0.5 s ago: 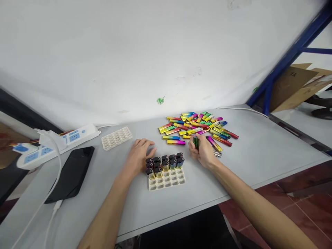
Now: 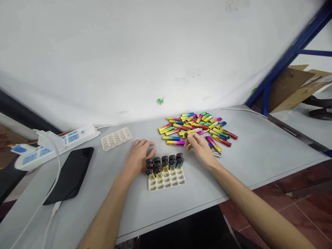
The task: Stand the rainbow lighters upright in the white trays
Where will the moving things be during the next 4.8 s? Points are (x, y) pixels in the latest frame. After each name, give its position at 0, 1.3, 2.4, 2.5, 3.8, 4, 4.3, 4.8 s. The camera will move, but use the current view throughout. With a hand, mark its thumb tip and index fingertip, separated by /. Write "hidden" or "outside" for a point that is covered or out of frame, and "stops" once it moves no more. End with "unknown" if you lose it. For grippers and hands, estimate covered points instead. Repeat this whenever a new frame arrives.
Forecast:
green and gold lighter: (189, 140) (168, 171) stops
silver and gold lighter: (216, 154) (216, 154) (216, 154) (216, 154) (192, 133) (195, 134) (199, 138) (199, 137)
right hand: (187, 135)/(188, 142) (170, 178)/(171, 171) (196, 155)/(197, 154) (209, 151)/(210, 150) (194, 124)/(188, 132) (197, 125)/(190, 136) (197, 129)/(198, 144) (198, 128)/(198, 142)

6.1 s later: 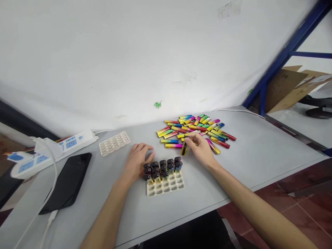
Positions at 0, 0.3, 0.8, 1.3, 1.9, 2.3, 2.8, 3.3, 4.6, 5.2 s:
silver and gold lighter: (185, 147) (184, 147) (190, 169) (173, 174) stops
blue and gold lighter: (198, 148) (198, 148) (198, 148) (198, 148) (201, 149) (195, 146) (194, 140) (194, 142) (183, 168) (179, 171)
left hand: (152, 153)/(153, 151) (153, 153)/(153, 151) (153, 153)/(154, 151) (153, 153)/(153, 151) (153, 153)/(153, 151) (152, 153)/(153, 151) (152, 153)/(153, 151) (152, 153)/(152, 151) (140, 172)/(145, 165) (142, 175)/(144, 169)
right hand: (185, 139)/(186, 140) (183, 141)/(185, 141) (194, 172)/(193, 163) (175, 179)/(174, 173) (205, 153)/(204, 151) (194, 140)/(196, 143) (195, 130)/(193, 146) (193, 133)/(192, 148) (185, 170)/(185, 165) (184, 169)/(182, 165)

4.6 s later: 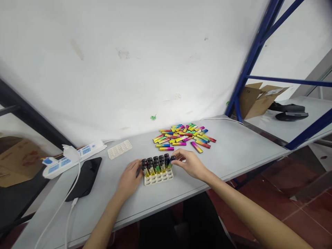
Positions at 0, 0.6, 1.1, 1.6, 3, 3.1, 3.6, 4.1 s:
magenta and gold lighter: (197, 147) (197, 147) (197, 148) (188, 145) (189, 144) (189, 144) (190, 143) (182, 147)
left hand: (140, 170)/(144, 165) (141, 172)/(143, 168) (142, 172)/(143, 169) (141, 173)/(143, 169) (140, 173)/(142, 168) (140, 173)/(142, 167) (140, 173)/(142, 168) (140, 181)/(142, 166)
right hand: (171, 162)/(172, 159) (171, 162)/(171, 160) (199, 149)/(204, 150) (184, 143)/(183, 141) (187, 136)/(189, 148) (188, 137)/(190, 149) (188, 136)/(190, 148) (181, 140)/(181, 147)

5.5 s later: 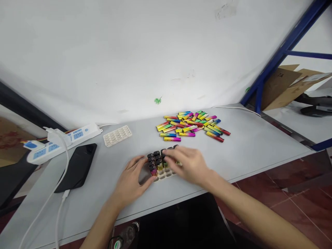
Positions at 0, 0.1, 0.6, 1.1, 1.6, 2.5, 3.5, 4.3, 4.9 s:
silver and gold lighter: (190, 128) (190, 128) (190, 126) (196, 126) (198, 128) (200, 129) (197, 131) (192, 136) (181, 155)
right hand: (167, 156)/(163, 152) (181, 133)/(177, 133) (194, 130)/(193, 128) (199, 119)/(196, 123) (196, 120)/(194, 125) (200, 121)/(200, 133) (197, 119)/(192, 131) (188, 128)/(194, 134) (181, 155)/(184, 151)

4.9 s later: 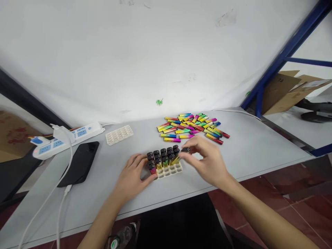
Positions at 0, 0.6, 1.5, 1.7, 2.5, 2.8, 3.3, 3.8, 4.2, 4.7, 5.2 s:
silver and gold lighter: (179, 155) (159, 167) stops
red and gold lighter: (196, 127) (196, 127) (196, 127) (194, 127) (204, 126) (203, 127) (200, 129) (203, 129) (203, 129) (203, 128) (193, 137)
right hand: (180, 154)/(182, 150) (157, 173)/(161, 168) (175, 142)/(174, 145) (193, 126)/(196, 124) (201, 118)/(199, 122) (201, 118)/(199, 124) (201, 118)/(198, 126) (206, 118)/(204, 133) (204, 118)/(203, 133) (206, 119)/(199, 131) (196, 133)/(198, 132)

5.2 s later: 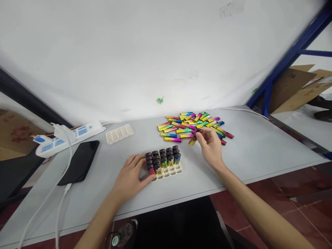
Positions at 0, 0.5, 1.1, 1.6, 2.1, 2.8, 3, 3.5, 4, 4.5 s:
red and gold lighter: (195, 138) (168, 169) (165, 167) stops
magenta and gold lighter: (198, 117) (198, 117) (198, 117) hidden hidden hidden (197, 123) (196, 125) (200, 131) (199, 133)
right hand: (197, 133)/(199, 132) (170, 174)/(168, 167) (171, 170)/(166, 167) (197, 121)/(191, 112) (199, 117)/(194, 117) (204, 125)/(195, 123) (203, 128)/(195, 125) (194, 125)/(199, 128) (196, 130)/(199, 131) (196, 125)/(200, 130)

